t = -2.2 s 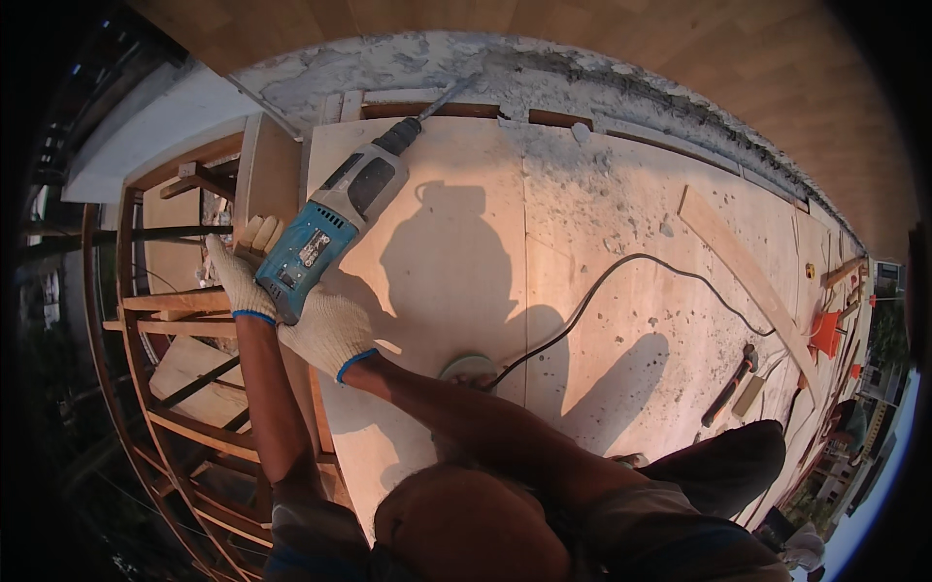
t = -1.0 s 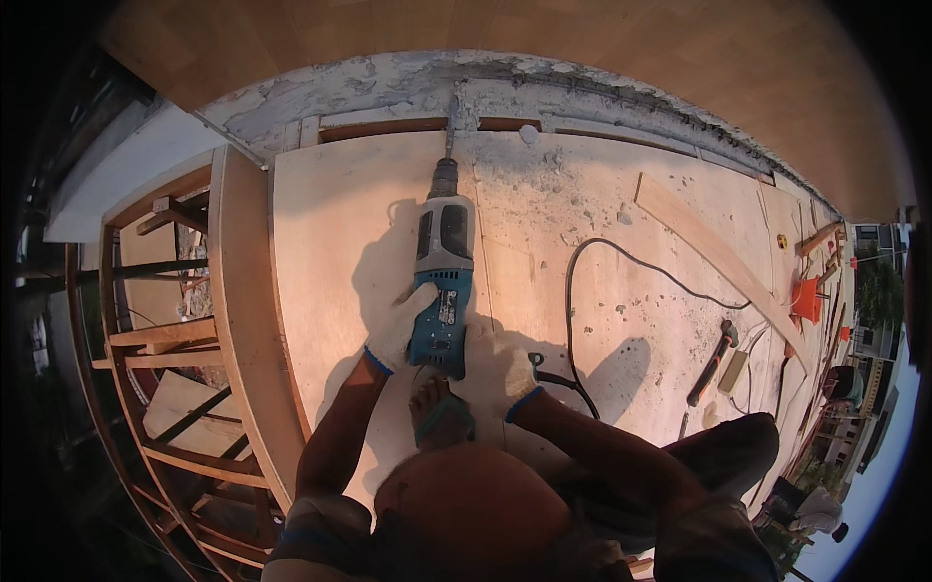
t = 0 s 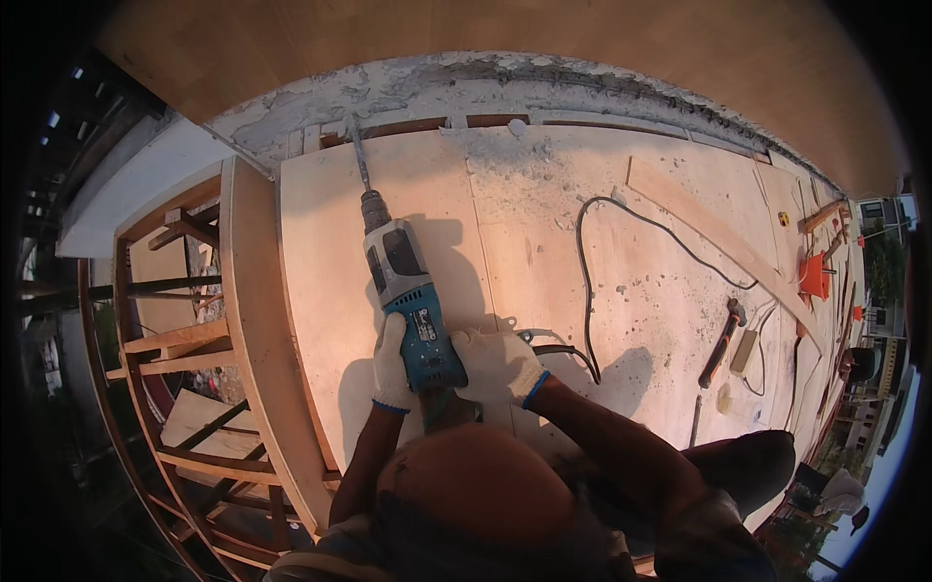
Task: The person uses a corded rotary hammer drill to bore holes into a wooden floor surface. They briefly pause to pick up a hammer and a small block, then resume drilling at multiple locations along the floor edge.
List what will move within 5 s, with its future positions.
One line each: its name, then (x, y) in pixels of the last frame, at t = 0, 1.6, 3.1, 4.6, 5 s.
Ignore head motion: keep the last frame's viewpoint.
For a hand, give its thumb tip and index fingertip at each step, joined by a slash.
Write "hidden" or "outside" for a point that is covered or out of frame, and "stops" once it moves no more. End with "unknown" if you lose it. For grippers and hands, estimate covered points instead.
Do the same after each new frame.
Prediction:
teal and grey corded rotary hammer drill: (406, 291) (428, 285) (420, 296) (341, 235) (429, 273)
left hand: (388, 314)/(415, 308) (415, 327)/(421, 301) (410, 324)/(421, 310) (240, 262)/(290, 248) (408, 303)/(430, 298)
right hand: (456, 380)/(463, 345) (460, 384)/(469, 351) (448, 389)/(457, 358) (318, 346)/(338, 316) (450, 375)/(464, 348)

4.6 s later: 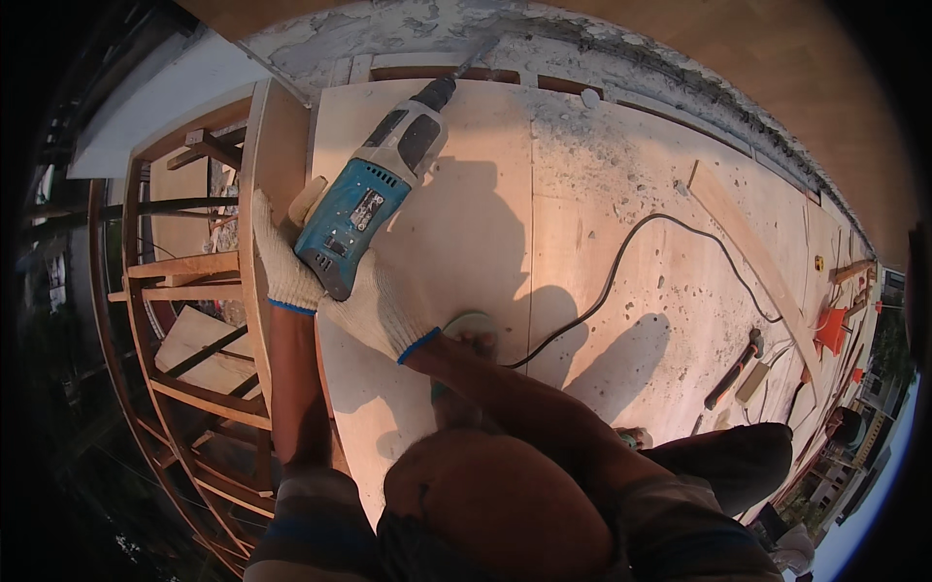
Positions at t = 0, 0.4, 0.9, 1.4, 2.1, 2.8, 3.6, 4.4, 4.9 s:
teal and grey corded rotary hammer drill: (376, 178) (466, 233) (477, 257) (464, 249) (440, 236) (396, 179) (482, 270) (477, 254) (459, 200)
left hand: (257, 196)/(315, 184) (438, 263)/(462, 260) (451, 294)/(464, 276) (450, 289)/(459, 265) (425, 265)/(428, 240) (371, 190)/(381, 193) (477, 302)/(475, 277) (468, 287)/(467, 256) (434, 195)/(451, 193)
right hand: (332, 297)/(359, 265) (470, 347)/(488, 320) (488, 369)/(504, 336) (479, 353)/(492, 324) (437, 339)/(459, 318) (352, 311)/(374, 282) (494, 376)/(512, 334) (483, 371)/(499, 343) (433, 336)/(457, 300)

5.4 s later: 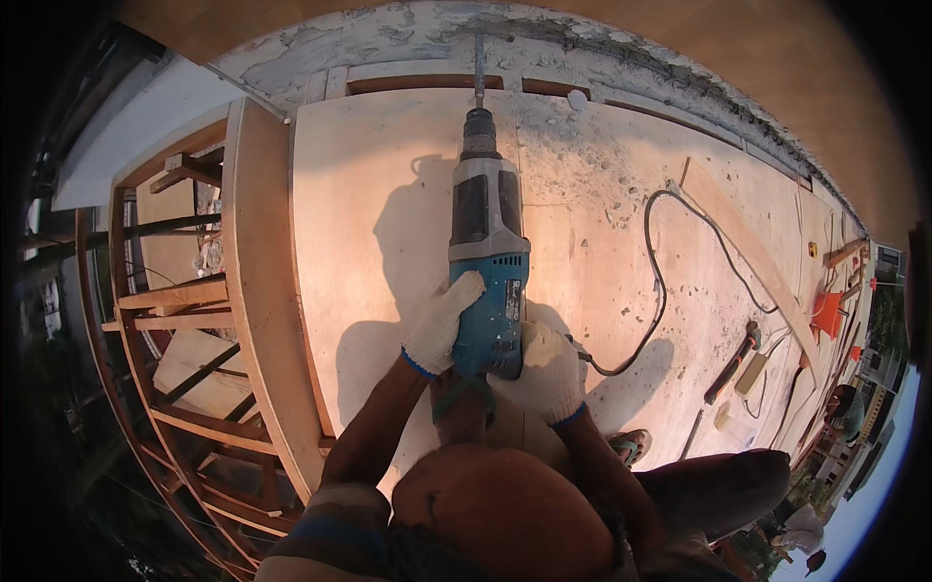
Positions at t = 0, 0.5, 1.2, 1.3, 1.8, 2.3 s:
teal and grey corded rotary hammer drill: (488, 252) (519, 260) (482, 207) (493, 226) (525, 246) (529, 196)
left hand: (470, 272)/(497, 272) (509, 287)/(529, 271) (415, 161)/(509, 173) (437, 180)/(512, 197) (469, 219)/(540, 232) (471, 156)/(531, 177)
right hand: (488, 367)/(508, 338) (519, 385)/(539, 351) (469, 361)/(498, 312) (472, 366)/(496, 321) (510, 407)/(526, 344) (518, 355)/(532, 325)

